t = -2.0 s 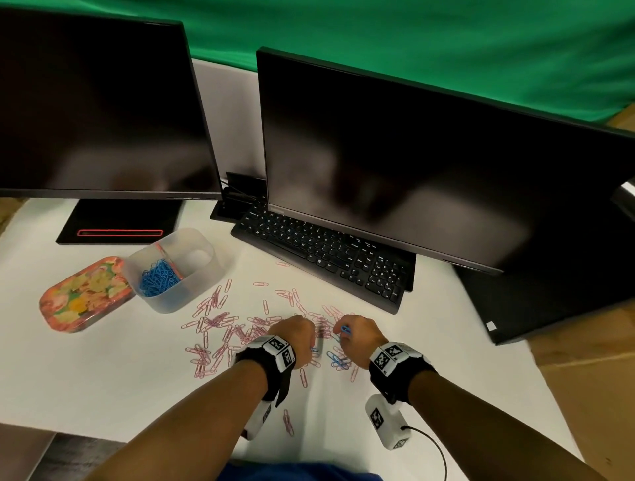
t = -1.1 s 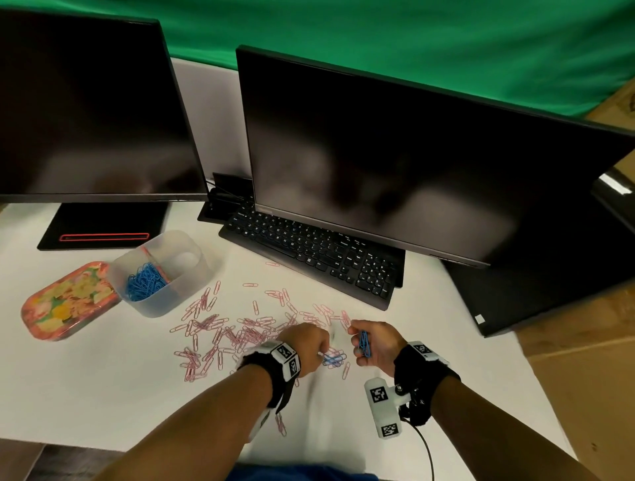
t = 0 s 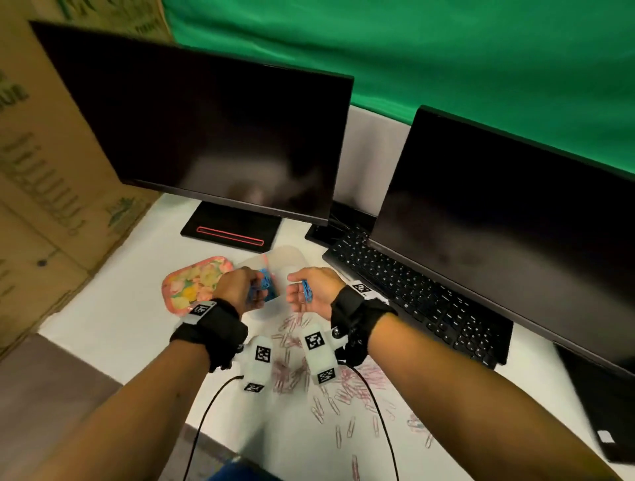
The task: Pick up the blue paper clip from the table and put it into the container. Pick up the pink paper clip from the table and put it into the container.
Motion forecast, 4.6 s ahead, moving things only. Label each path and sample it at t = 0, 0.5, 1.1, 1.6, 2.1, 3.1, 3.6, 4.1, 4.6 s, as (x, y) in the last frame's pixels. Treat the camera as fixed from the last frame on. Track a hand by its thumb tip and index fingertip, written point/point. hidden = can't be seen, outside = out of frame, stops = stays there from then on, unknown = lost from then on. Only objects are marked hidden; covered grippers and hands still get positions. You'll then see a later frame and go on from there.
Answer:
bunch of blue paper clips: (307, 291) (261, 288) stops
small cluster of blue paper clips: (421, 423) (421, 423) (421, 423) (420, 420) (402, 377) hidden hidden hidden hidden
bunch of pink paper clips: (313, 379) (313, 379) (313, 379) (313, 379) (313, 379) (313, 379) (337, 379) (350, 375) (347, 382)
left hand: (258, 281)/(263, 280) (260, 260)/(261, 262) (383, 370)/(390, 372) (395, 404)/(403, 404) (386, 371)/(391, 377) (282, 328)/(285, 318) (316, 347)/(309, 308) (328, 362)/(329, 327) (320, 389)/(330, 345)
right hand: (294, 282)/(292, 285) (297, 264)/(294, 266) (440, 400)/(431, 402) (432, 422)/(429, 427) (417, 399)/(416, 387) (362, 353)/(370, 324) (340, 338)/(347, 312) (345, 325)/(353, 302) (333, 340)/(334, 309)

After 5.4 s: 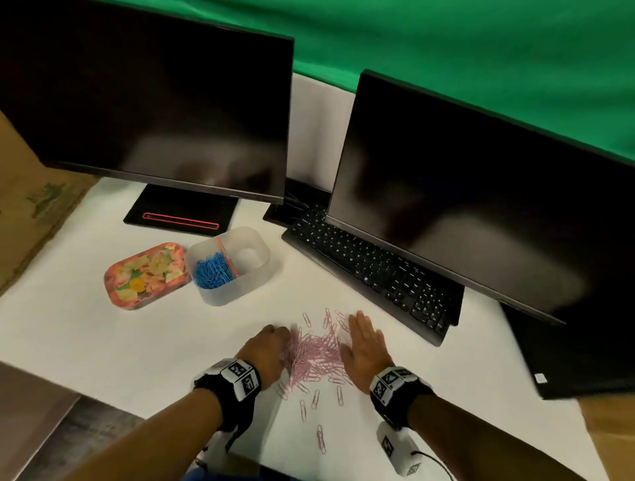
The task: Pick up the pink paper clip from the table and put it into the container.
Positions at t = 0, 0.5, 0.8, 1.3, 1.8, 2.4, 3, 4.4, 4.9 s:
bunch of pink paper clips: (316, 357) (318, 355) (315, 345) (316, 336) (320, 306) (260, 242) (247, 260) stops
bunch of pink paper clips: hidden hidden hidden hidden (312, 350) (312, 350) (312, 350) (322, 362) (302, 360)
left hand: (281, 357)/(286, 338) (313, 377)/(313, 337) (304, 346)/(313, 342) (300, 327)/(307, 322) (257, 248)/(256, 242) (226, 255)/(234, 246) (205, 248)/(217, 242) (293, 367)/(324, 343) (275, 384)/(280, 321)
right hand: (344, 342)/(352, 313) (316, 375)/(315, 327) (320, 347)/(311, 337) (332, 345)/(328, 332) (310, 316)/(312, 304) (255, 246)/(253, 237) (262, 230)/(251, 230) (334, 381)/(330, 346) (319, 364)/(308, 329)

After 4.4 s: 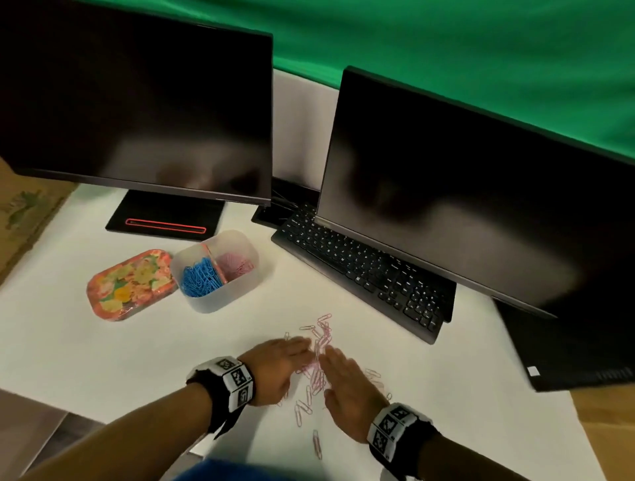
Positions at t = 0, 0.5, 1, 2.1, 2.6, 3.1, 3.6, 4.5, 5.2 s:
bunch of pink paper clips: (316, 367) (295, 365) (310, 380) (319, 375) (320, 363) (319, 350) (300, 297) (237, 265) (237, 265)
left hand: (286, 373)/(318, 346) (268, 391)/(272, 326) (285, 404)/(298, 327) (307, 398)/(306, 341) (309, 368)/(312, 369) (307, 344)/(308, 336) (254, 260)/(246, 257) (232, 279)/(240, 278) (286, 391)/(295, 347)
right hand: (329, 385)/(323, 350) (312, 368)/(301, 333) outside (329, 397)/(336, 348) (322, 366)/(317, 364) (332, 356)/(323, 355) (298, 303)/(295, 298) (268, 254)/(256, 253) (340, 357)/(331, 317)

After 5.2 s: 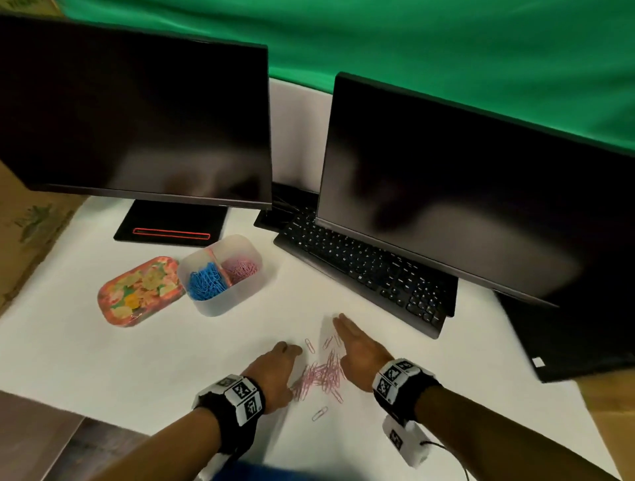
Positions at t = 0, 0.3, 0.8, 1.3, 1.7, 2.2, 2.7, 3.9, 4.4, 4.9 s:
bunch of pink paper clips: (319, 376) (314, 380) (320, 389) (321, 376) (314, 365) (322, 343) (265, 264) (240, 268) stops
left hand: (294, 389)/(301, 346) (296, 379)/(307, 337) (311, 399)/(319, 369) (309, 378)/(312, 381) (307, 364)/(307, 368) (264, 271)/(263, 268) (221, 251)/(229, 251) (301, 391)/(321, 372) (314, 385)/(308, 380) (307, 370)/(309, 368)
right hand: (345, 354)/(335, 316) (336, 389)/(315, 352) (322, 418)/(325, 370) (321, 378)/(318, 372) (328, 358)/(325, 362) (323, 350)/(321, 353) (261, 264)/(261, 263) (343, 389)/(326, 356) (319, 389)/(317, 371) (311, 389)/(312, 357)

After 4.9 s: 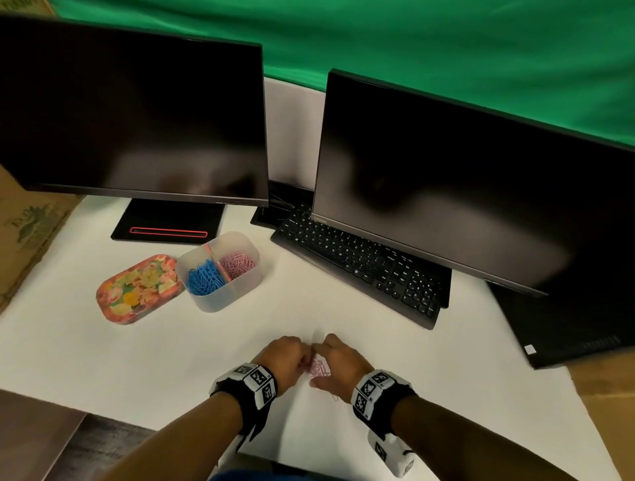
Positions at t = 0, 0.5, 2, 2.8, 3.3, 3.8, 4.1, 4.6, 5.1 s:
small bunch of pink paper clips: (319, 366) (312, 360) (239, 264) hidden hidden hidden hidden hidden hidden
left hand: (307, 362)/(308, 360) (305, 356)/(309, 358) (292, 354)/(303, 342) (300, 354)/(301, 349) (291, 357)/(301, 344) (289, 358)/(299, 342) (289, 357)/(300, 344) (305, 344)/(315, 342) (326, 404)/(329, 401)
right hand: (311, 380)/(311, 350) (313, 357)/(311, 353) (319, 310)/(310, 306) (336, 354)/(329, 339) (336, 376)/(323, 353) (340, 379)/(323, 374) (332, 383)/(330, 375) (352, 372)/(338, 367) (333, 391)/(331, 385)

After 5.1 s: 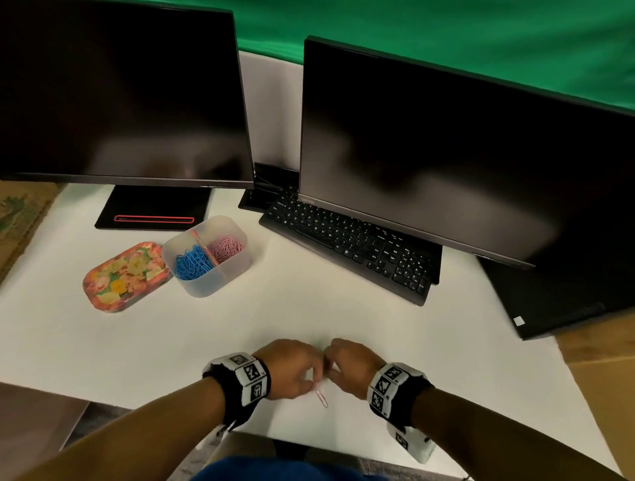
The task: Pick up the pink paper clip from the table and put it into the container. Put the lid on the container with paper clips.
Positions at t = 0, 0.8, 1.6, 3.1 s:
orange floral lid: (127, 276) (127, 276) (127, 276) (221, 241)
left hand: (317, 380)/(320, 378) (253, 268)/(255, 275) (167, 235)/(176, 228) (218, 273)/(205, 218)
right hand: (325, 368)/(324, 363) (281, 270)/(288, 275) (238, 219)/(230, 218) (286, 310)/(279, 300)

